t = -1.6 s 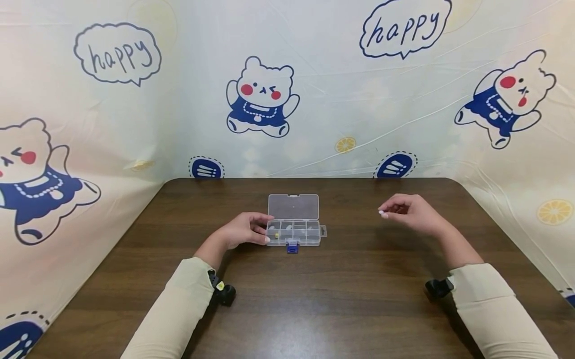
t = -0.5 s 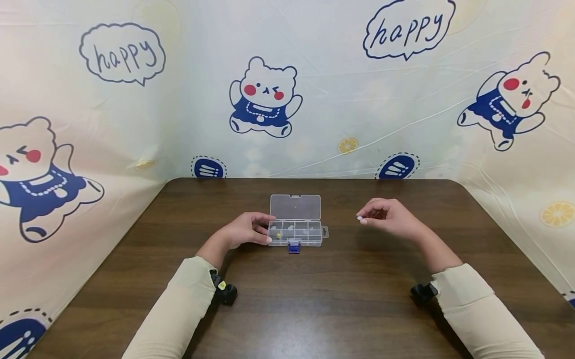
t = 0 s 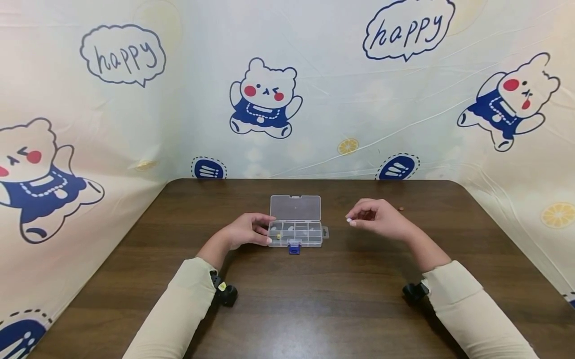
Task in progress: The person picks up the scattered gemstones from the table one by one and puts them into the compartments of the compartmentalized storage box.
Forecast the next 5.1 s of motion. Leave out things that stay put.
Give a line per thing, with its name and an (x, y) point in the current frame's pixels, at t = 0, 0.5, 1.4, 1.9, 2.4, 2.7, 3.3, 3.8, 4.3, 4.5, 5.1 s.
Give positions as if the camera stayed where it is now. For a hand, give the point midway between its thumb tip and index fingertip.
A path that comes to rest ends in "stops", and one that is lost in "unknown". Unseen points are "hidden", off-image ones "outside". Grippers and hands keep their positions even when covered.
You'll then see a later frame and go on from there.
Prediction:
small white gemstone: (349, 220) (337, 224) (316, 225) (307, 226) (302, 231) (302, 233) (297, 238) stops
right hand: (341, 223) (330, 225) (309, 228) (299, 228) (295, 233) (295, 235) (295, 232) (298, 232) (303, 232) (308, 229) (322, 226)

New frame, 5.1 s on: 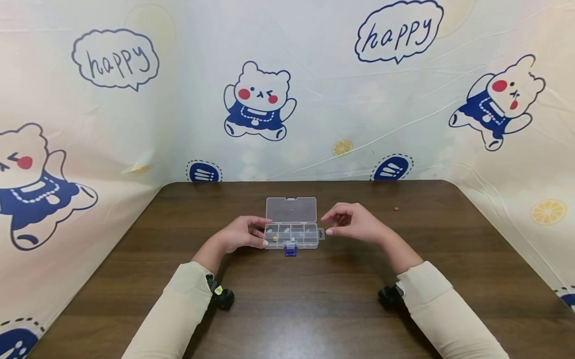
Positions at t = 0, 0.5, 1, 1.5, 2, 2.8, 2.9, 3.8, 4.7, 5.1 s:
right hand: (317, 227) (327, 224) (338, 222) (350, 220) (363, 217) (381, 213) (383, 212) (396, 208) (394, 209) (390, 211)

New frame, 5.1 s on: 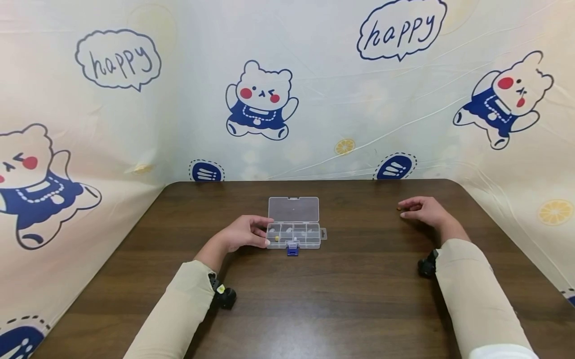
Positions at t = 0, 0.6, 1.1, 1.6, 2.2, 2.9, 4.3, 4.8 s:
small orange gemstone: (399, 208) (399, 209) (398, 211) (399, 208) (394, 205) (387, 206) (364, 211) (355, 214)
right hand: (393, 211) (391, 213) (390, 215) (393, 210) (387, 205) (381, 208) (358, 214) (349, 217)

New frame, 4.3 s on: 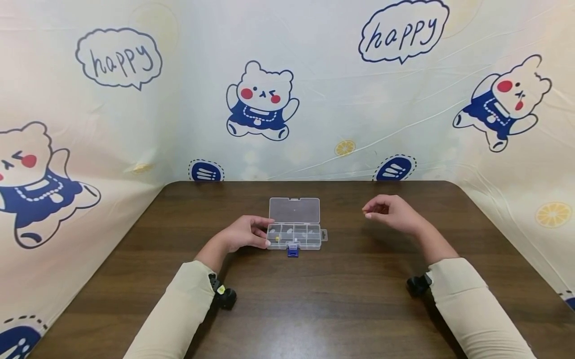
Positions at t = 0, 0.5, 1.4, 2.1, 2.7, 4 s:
small orange gemstone: (364, 212) (355, 215) (338, 221) (321, 227) (315, 233) (313, 240)
right hand: (358, 215) (349, 218) (331, 224) (313, 229) (308, 235) (319, 227)

